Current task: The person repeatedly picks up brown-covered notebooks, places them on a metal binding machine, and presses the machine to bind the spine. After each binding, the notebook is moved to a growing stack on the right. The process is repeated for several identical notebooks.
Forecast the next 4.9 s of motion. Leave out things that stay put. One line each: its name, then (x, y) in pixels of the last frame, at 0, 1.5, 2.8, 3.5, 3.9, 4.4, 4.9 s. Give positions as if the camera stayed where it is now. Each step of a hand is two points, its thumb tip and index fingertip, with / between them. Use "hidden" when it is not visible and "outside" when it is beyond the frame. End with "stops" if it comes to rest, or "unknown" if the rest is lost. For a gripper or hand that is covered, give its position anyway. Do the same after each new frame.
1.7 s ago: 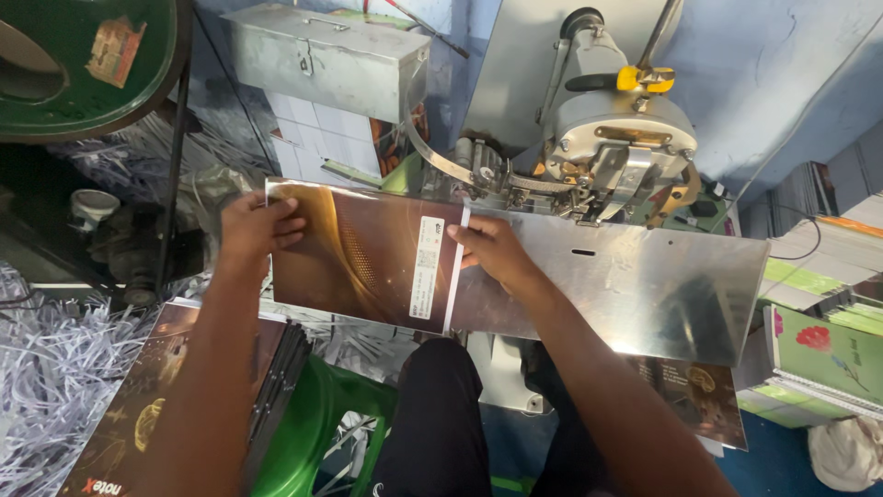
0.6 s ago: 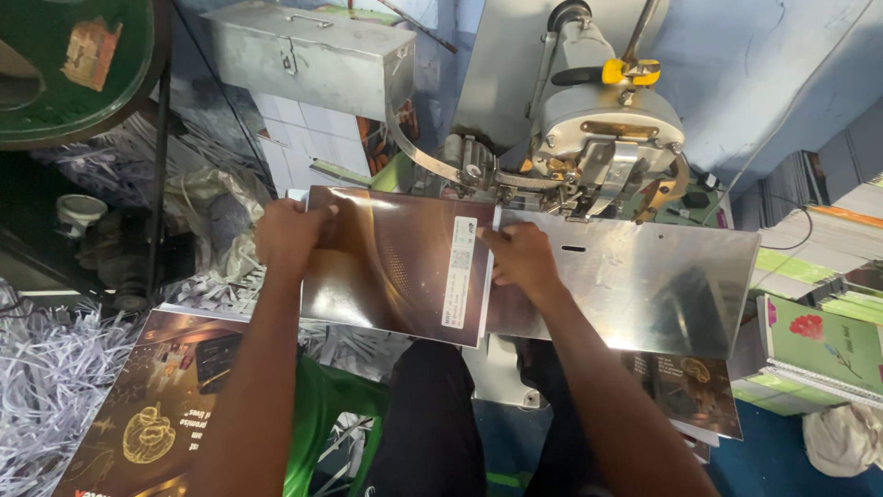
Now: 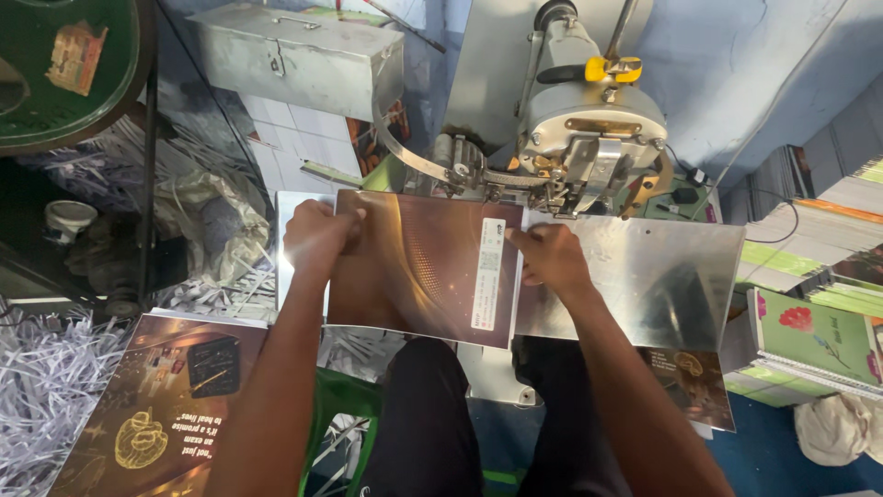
brown-covered notebook: (425, 268) (492, 271) (496, 273) (525, 275) (545, 277) (556, 278) (559, 279)
left hand: (364, 216)/(341, 228) (429, 218)/(396, 205) (430, 231)/(409, 192) (456, 240)/(452, 210) (472, 239)/(468, 208) (484, 242)/(477, 209) (489, 242)/(482, 211)
right hand: (510, 233)/(519, 252) (581, 244)/(588, 209) (579, 243)/(588, 209) (610, 246)/(623, 213) (631, 248)/(641, 211) (644, 251)/(651, 215) (642, 250)/(655, 216)

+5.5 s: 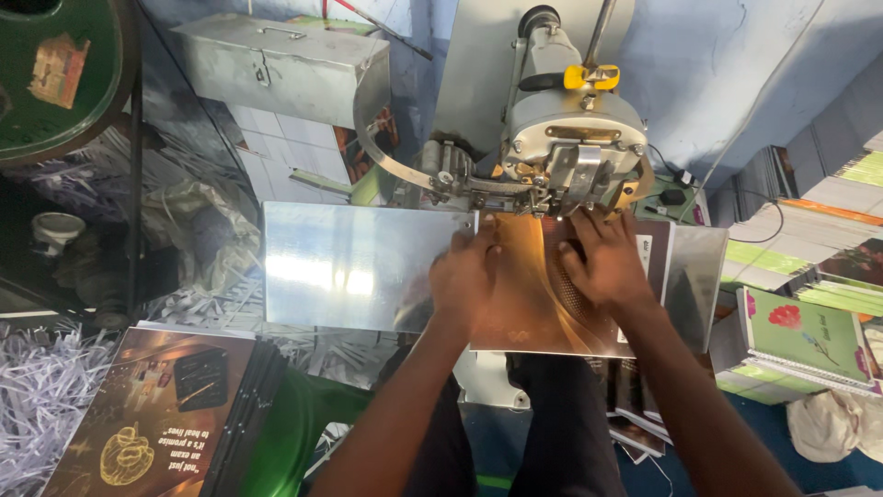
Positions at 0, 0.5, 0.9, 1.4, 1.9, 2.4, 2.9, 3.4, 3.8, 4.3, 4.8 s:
brown-covered notebook: (571, 284) (585, 286) (600, 287) (606, 287) (608, 287) (616, 289) (637, 292) (693, 297) (753, 260) (811, 263) (725, 280)
left hand: (496, 251)/(492, 220) (510, 251)/(508, 216) (518, 257)/(520, 226) (524, 255)/(525, 226) (528, 258)/(527, 226) (530, 274)/(535, 229) (538, 295)/(546, 248) (588, 319)/(591, 270) (619, 330)/(622, 288) (646, 335)/(646, 293) (656, 311)/(647, 301)
right hand: (563, 249)/(574, 208) (551, 242)/(573, 210) (565, 244)/(589, 207) (571, 244)/(597, 207) (572, 244)/(596, 212) (625, 269)/(615, 215) (648, 267)/(648, 218) (708, 270)/(720, 243) (812, 280)/(833, 273) (829, 276)/(835, 262) (670, 305)/(683, 261)

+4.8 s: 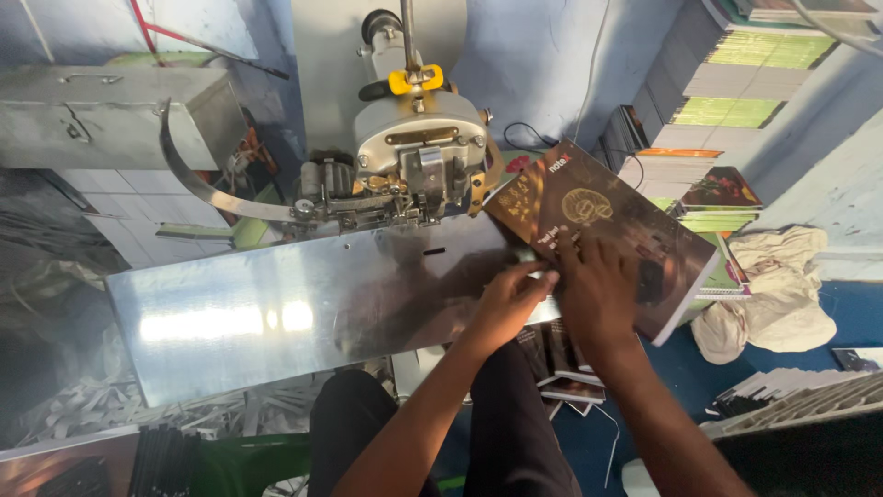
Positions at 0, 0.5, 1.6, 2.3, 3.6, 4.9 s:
brown-covered notebook: (603, 237) (585, 237) (579, 254) (649, 247) (614, 322) (614, 322)
left hand: (553, 280)/(547, 272) (533, 240)/(540, 260) (527, 246)/(528, 264) (526, 237)/(526, 263) (521, 257)/(521, 260) (497, 279)/(492, 270)
right hand: (564, 272)/(564, 229) (553, 285)/(547, 234) (630, 314)/(623, 304) (680, 317)/(680, 305) (660, 316)/(660, 335) (531, 246)/(553, 201)

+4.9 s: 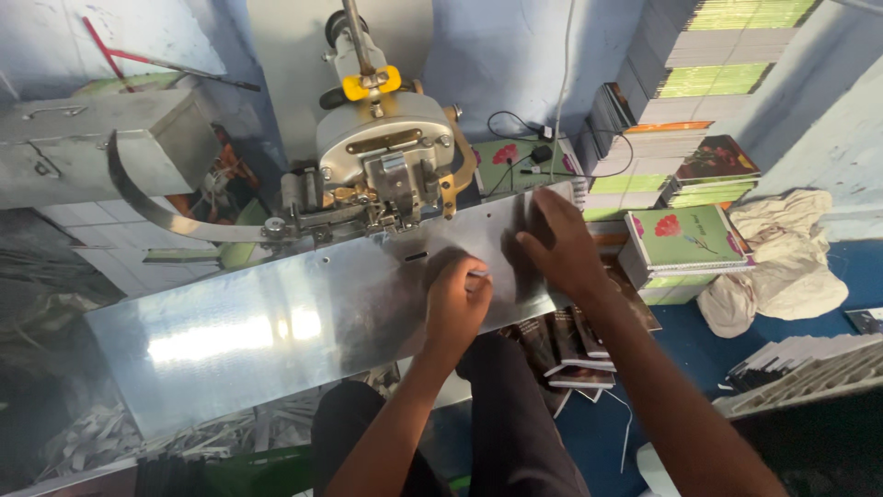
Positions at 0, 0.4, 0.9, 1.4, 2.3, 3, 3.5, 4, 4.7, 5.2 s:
brown-covered notebook: outside outside outside outside outside outside hidden outside (193, 439) (211, 412)
left hand: (488, 277)/(483, 267) (416, 300)/(406, 270) (372, 322)/(356, 295) (349, 338)/(331, 311) (188, 488)/(104, 490) outside (106, 464)/(91, 456) (230, 410)/(222, 376) (352, 420)/(324, 383) (241, 331)/(229, 297)
right hand: (521, 239)/(539, 191) (497, 251)/(522, 203) (439, 275)/(444, 235) (389, 295)/(376, 254) (391, 291)/(381, 255) (393, 292)/(382, 255) (354, 322)/(353, 294) (304, 284)/(288, 325) (344, 339)/(331, 325) (363, 330)/(347, 313)

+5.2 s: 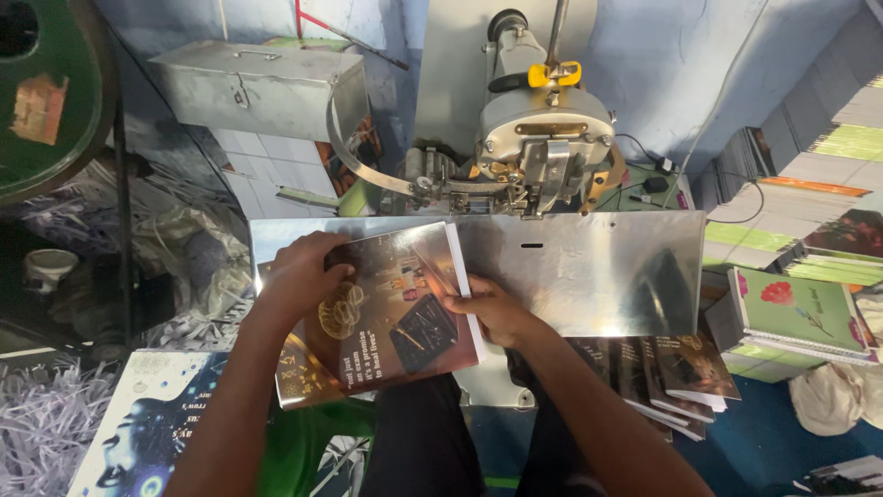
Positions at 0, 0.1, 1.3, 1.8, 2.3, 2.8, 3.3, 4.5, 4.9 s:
brown-covered notebook: (370, 313) (371, 314) (375, 292) (369, 305) (294, 299) (256, 302) (238, 261) (351, 280) (371, 280)
left hand: (349, 271)/(346, 240) (351, 269)/(349, 238) (277, 281)/(281, 283) (302, 339)/(301, 325) (239, 357)/(239, 327) (166, 344)/(174, 332) (80, 288)/(135, 273) (275, 238)/(270, 240) (290, 241)/(288, 244)
right hand: (449, 302)/(436, 284) (449, 301)/(437, 285) (458, 292)/(447, 271) (452, 297)/(442, 282) (422, 331)/(420, 286) (386, 342)/(384, 338) (365, 296)/(357, 289) (439, 236)/(452, 256) (456, 236)/(468, 254)

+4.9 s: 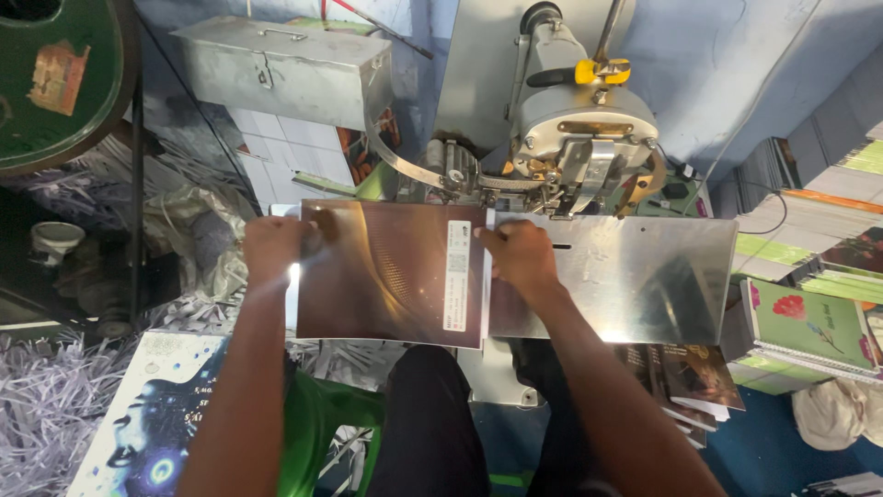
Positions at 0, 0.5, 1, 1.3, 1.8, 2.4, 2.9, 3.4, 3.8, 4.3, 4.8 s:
brown-covered notebook: (393, 273) (436, 275) (470, 277) (479, 275) (489, 276) (493, 277) (508, 278) (537, 278) (544, 279) stops
left hand: (305, 227)/(302, 230) (350, 227)/(344, 233) (384, 227)/(375, 229) (396, 228)/(386, 231) (408, 230)/(399, 237) (414, 230)/(402, 236) (430, 236)/(429, 219) (455, 237)/(462, 222) (463, 236)/(471, 222) stops
right hand: (477, 232)/(487, 251) (523, 234)/(532, 256) (558, 237)/(562, 250) (569, 244)/(591, 247) (578, 243)/(581, 208) (583, 245)/(586, 211) (597, 245)/(599, 211) (628, 246)/(630, 210) (636, 245)/(639, 210) (637, 248)/(639, 211) (627, 240)/(643, 211)

